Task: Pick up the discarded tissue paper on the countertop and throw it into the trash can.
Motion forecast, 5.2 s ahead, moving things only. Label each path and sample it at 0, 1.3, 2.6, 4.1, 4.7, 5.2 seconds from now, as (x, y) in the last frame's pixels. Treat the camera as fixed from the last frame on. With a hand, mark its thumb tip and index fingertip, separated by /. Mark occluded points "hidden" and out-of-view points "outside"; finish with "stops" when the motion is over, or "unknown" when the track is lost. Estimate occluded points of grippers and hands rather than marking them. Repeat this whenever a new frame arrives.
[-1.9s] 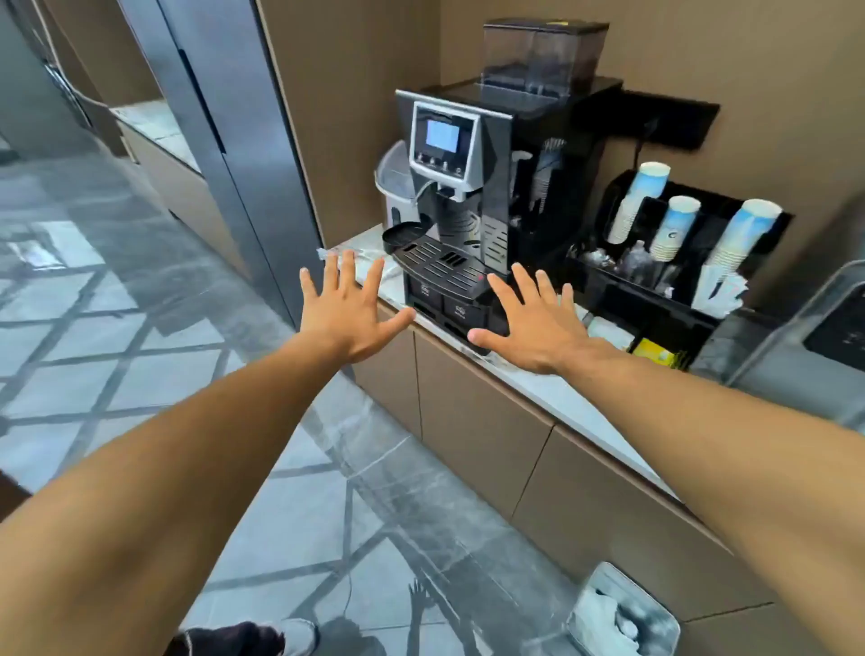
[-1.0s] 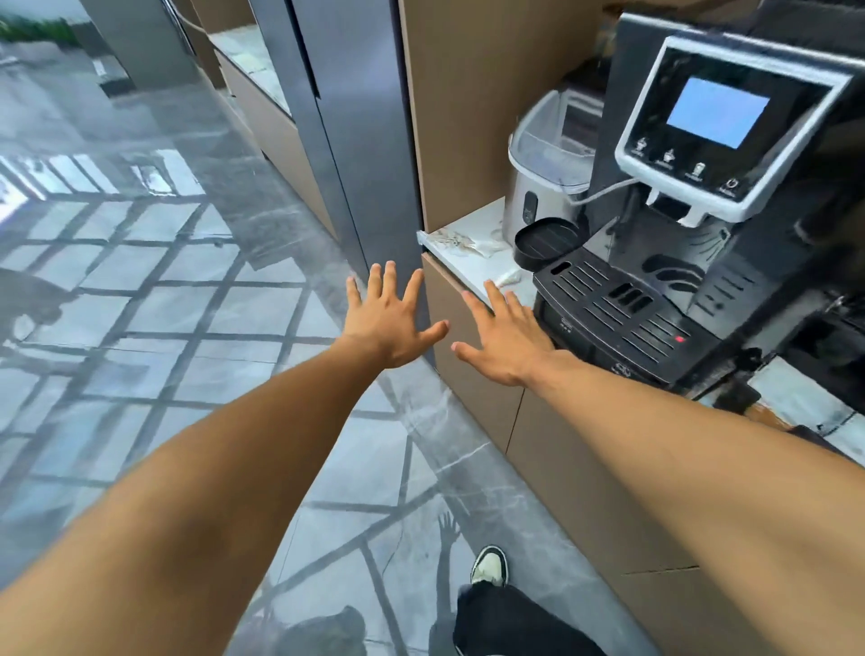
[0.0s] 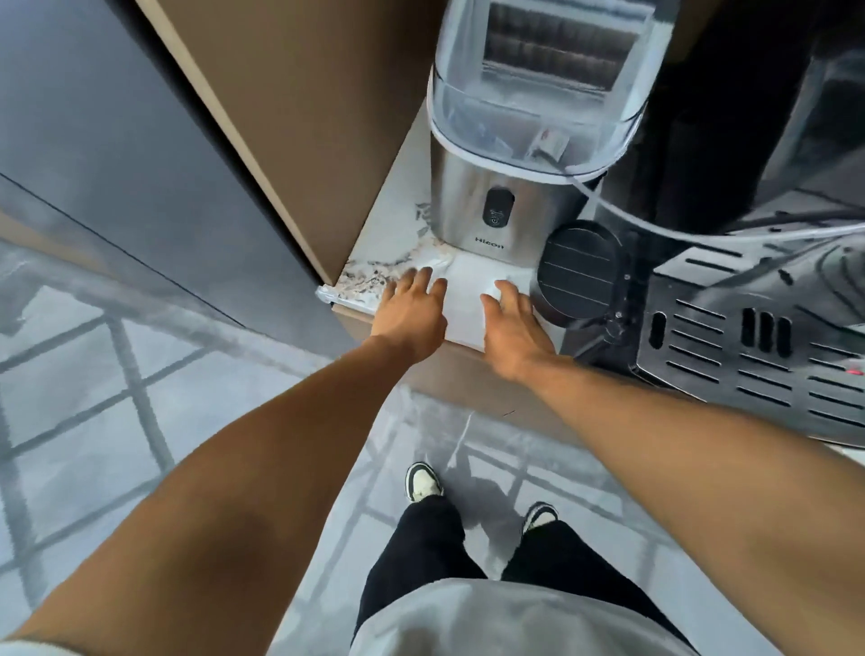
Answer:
small twisted white tissue: (497, 287) (532, 394) outside outside (850, 603) hidden
left hand: (432, 311)/(437, 278) (479, 361)/(487, 354) outside outside (824, 570)/(825, 572) outside/(852, 568)
right hand: (504, 346)/(490, 299) (553, 400)/(542, 383) outside outside (858, 589)/(864, 594) outside

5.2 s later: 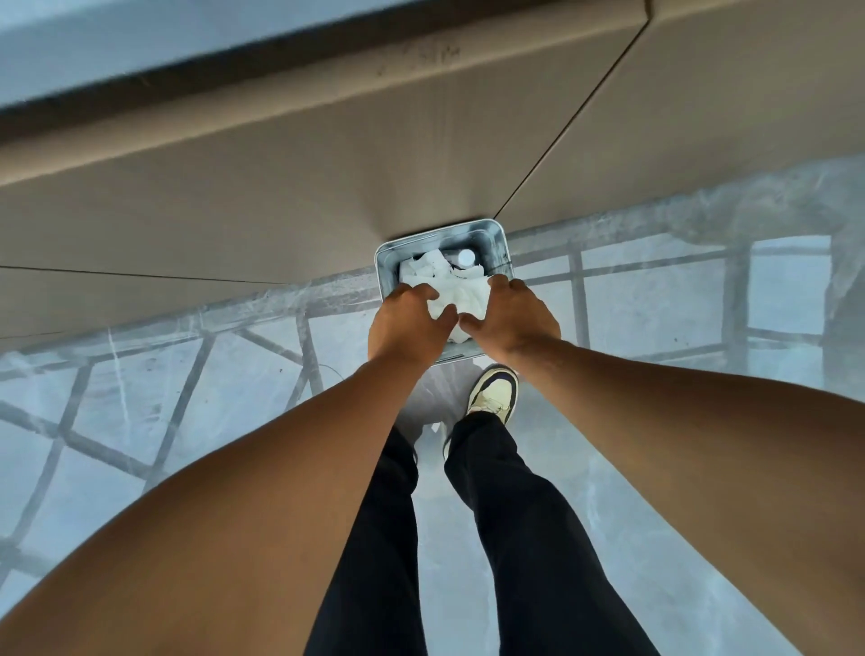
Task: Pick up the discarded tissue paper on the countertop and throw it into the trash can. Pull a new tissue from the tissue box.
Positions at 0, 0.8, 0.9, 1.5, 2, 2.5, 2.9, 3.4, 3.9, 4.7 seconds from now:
left hand: (453, 302)/(434, 290) (440, 345)/(386, 276) (490, 340)/(429, 252) unknown
right hand: (460, 313)/(493, 281) (525, 321)/(625, 206) (595, 325)/(709, 184) unknown

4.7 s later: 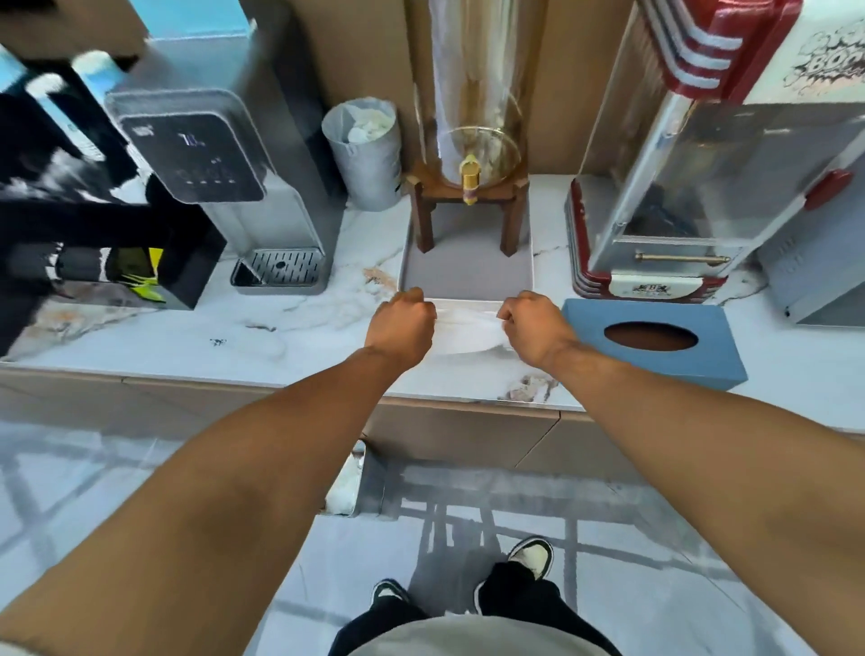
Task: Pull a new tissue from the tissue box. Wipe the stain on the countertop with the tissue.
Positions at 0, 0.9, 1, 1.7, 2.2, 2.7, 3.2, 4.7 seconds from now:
flat white tissue sheet: (468, 329) (231, 369) (219, 359) (229, 316) (234, 316) (204, 322) (223, 305) (199, 326)
left hand: (419, 318)/(423, 320) (177, 363)/(188, 360) (169, 355)/(179, 353) (186, 315)/(192, 319) (197, 317)/(209, 312) (166, 332)/(174, 322) (176, 330)/(183, 320) (171, 334)/(182, 320)
right hand: (521, 321)/(507, 322) (270, 343)/(263, 342) (261, 334)/(252, 334) (267, 304)/(259, 305) (260, 306)/(266, 301) (219, 321)/(236, 309) (239, 304)/(238, 299) (212, 312)/(199, 319)

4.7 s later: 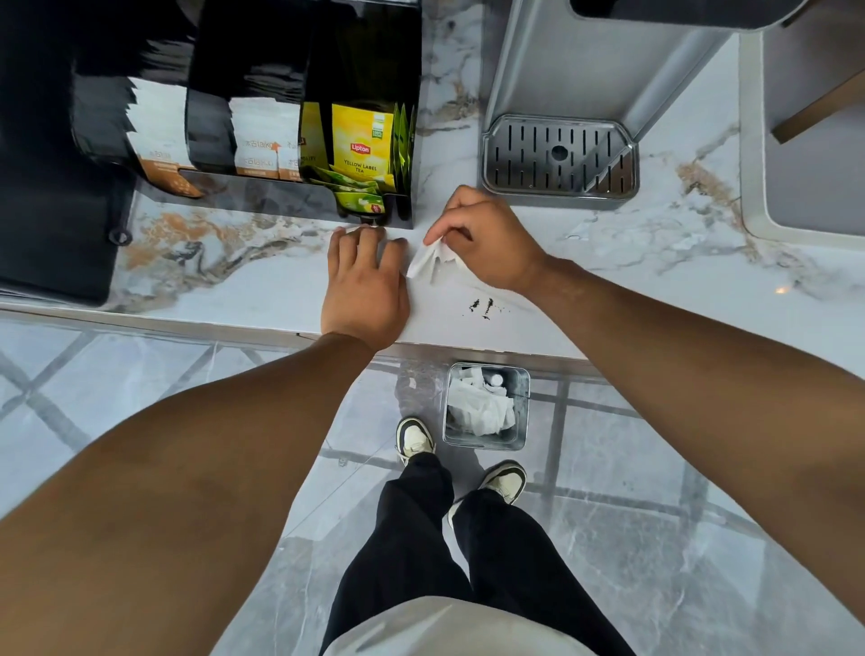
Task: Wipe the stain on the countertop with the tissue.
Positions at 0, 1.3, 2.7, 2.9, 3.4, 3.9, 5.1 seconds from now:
flat white tissue sheet: (434, 261) (458, 281) (496, 367) (567, 264) (495, 369) (421, 249) (486, 336)
right hand: (454, 238)/(432, 248) (492, 260)/(464, 264) (525, 348)/(502, 344) (611, 267)/(592, 248) (536, 345)/(508, 338) (455, 243)/(432, 237) (523, 328)/(504, 316)

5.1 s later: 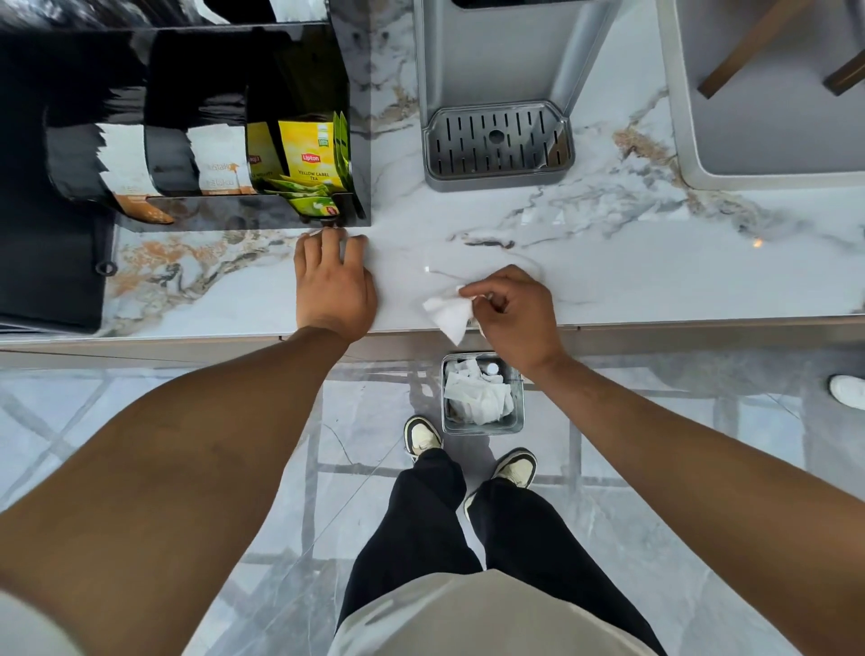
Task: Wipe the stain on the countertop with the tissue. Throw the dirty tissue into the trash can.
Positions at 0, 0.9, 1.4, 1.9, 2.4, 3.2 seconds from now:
flat white tissue sheet: (449, 315) (458, 283) (459, 294) (479, 345) (510, 397) (497, 406)
left hand: (356, 271)/(350, 249) (419, 263)/(394, 244) (411, 281)/(402, 281) (439, 352)/(434, 350) (470, 402)/(458, 416) (459, 398)/(460, 403)
right hand: (483, 303)/(463, 294) (502, 273)/(518, 240) (509, 291)/(515, 261) (532, 326)/(559, 309) (554, 384)/(564, 356) (536, 405)/(538, 408)

